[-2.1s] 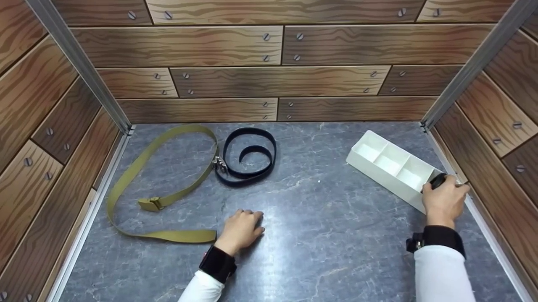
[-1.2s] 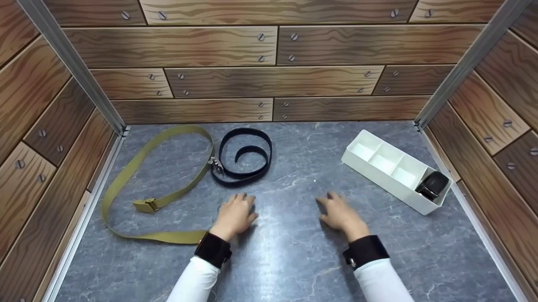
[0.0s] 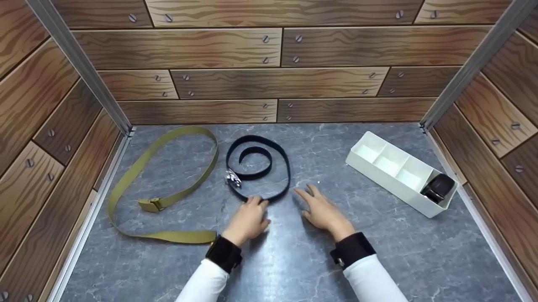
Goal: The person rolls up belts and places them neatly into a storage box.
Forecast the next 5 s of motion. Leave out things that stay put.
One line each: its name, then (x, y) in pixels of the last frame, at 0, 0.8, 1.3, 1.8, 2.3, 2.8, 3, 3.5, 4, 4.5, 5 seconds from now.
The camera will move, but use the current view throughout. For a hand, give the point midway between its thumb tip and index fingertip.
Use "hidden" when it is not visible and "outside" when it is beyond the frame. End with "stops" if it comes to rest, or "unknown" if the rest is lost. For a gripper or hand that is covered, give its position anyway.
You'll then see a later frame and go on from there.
dark navy belt with silver buckle: (258, 168) (279, 180) (285, 180) (283, 179) (287, 189) (289, 195) stops
left hand: (276, 213) (257, 193) (267, 192) (248, 216) (265, 235) (266, 225) (257, 215) (260, 216) (271, 226) (263, 218) (256, 215)
right hand: (306, 203) (325, 204) (291, 224) (338, 212) (331, 204) (295, 211) (295, 210) (292, 208) (278, 217) (275, 224) (278, 225)

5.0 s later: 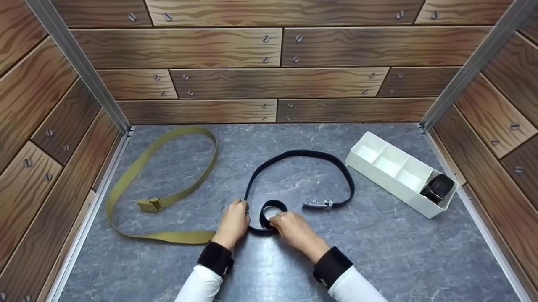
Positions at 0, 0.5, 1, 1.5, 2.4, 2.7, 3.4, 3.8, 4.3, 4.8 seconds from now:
left hand: (256, 215) (254, 211) (263, 209) (266, 221) (264, 218) stops
right hand: (278, 226) (284, 225) (284, 231) (282, 226) (278, 214) (281, 215) (280, 218) (280, 219) (282, 219) (292, 209)

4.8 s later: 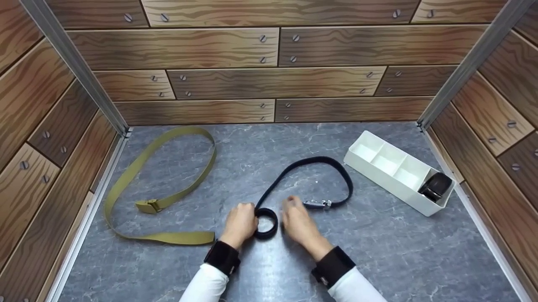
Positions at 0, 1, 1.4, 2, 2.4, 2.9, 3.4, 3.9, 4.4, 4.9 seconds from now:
dark navy belt with silver buckle: (287, 201) (275, 195) (281, 199) (280, 203) (280, 204) (282, 208) (281, 210) stops
left hand: (261, 218) (242, 218) (255, 220) (257, 219) (257, 220) (261, 220) (263, 218) stops
right hand: (291, 208) (339, 204) (279, 216) (271, 216) (274, 219) (276, 220) (278, 220) (280, 224) (277, 222) (278, 216)

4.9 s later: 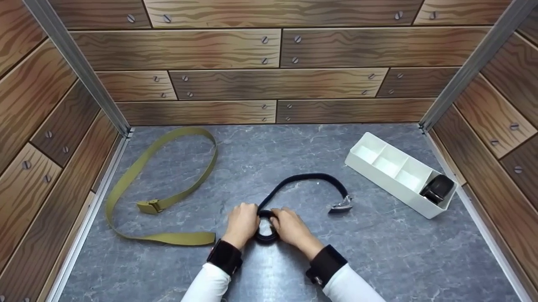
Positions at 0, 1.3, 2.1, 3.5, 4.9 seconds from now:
right hand: (279, 218) (286, 226) (317, 213) (292, 214) (283, 220)

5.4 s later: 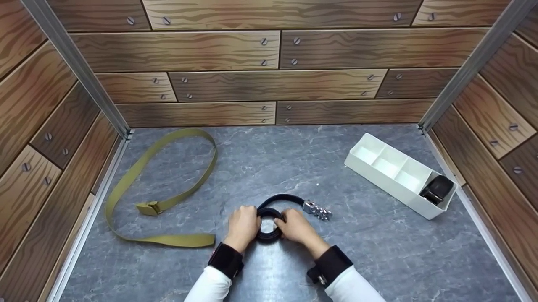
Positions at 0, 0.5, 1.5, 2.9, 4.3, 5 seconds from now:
dark navy belt with silver buckle: (276, 221) (275, 223) (274, 225) (274, 227) (273, 231) (275, 217)
left hand: (265, 219) (267, 220) (267, 219) (270, 222) (275, 220) (277, 202)
right hand: (283, 222) (282, 220) (284, 225) (289, 224) (290, 206) (288, 208)

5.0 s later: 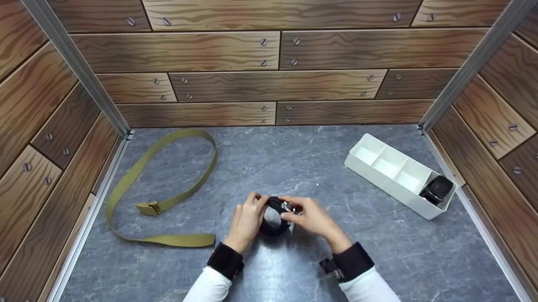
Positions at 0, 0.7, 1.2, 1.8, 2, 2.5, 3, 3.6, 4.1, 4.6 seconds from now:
dark navy belt with silver buckle: (275, 217) (272, 217) (277, 219) (332, 187) (364, 168) (413, 157) (420, 163) (417, 163) (417, 165) (412, 170)
left hand: (277, 203) (277, 201) (279, 206) (270, 234) (268, 237) stops
right hand: (287, 209) (283, 209) (288, 211) (343, 182) (375, 165) (424, 155) (424, 165) (421, 167) (420, 169) (412, 174)

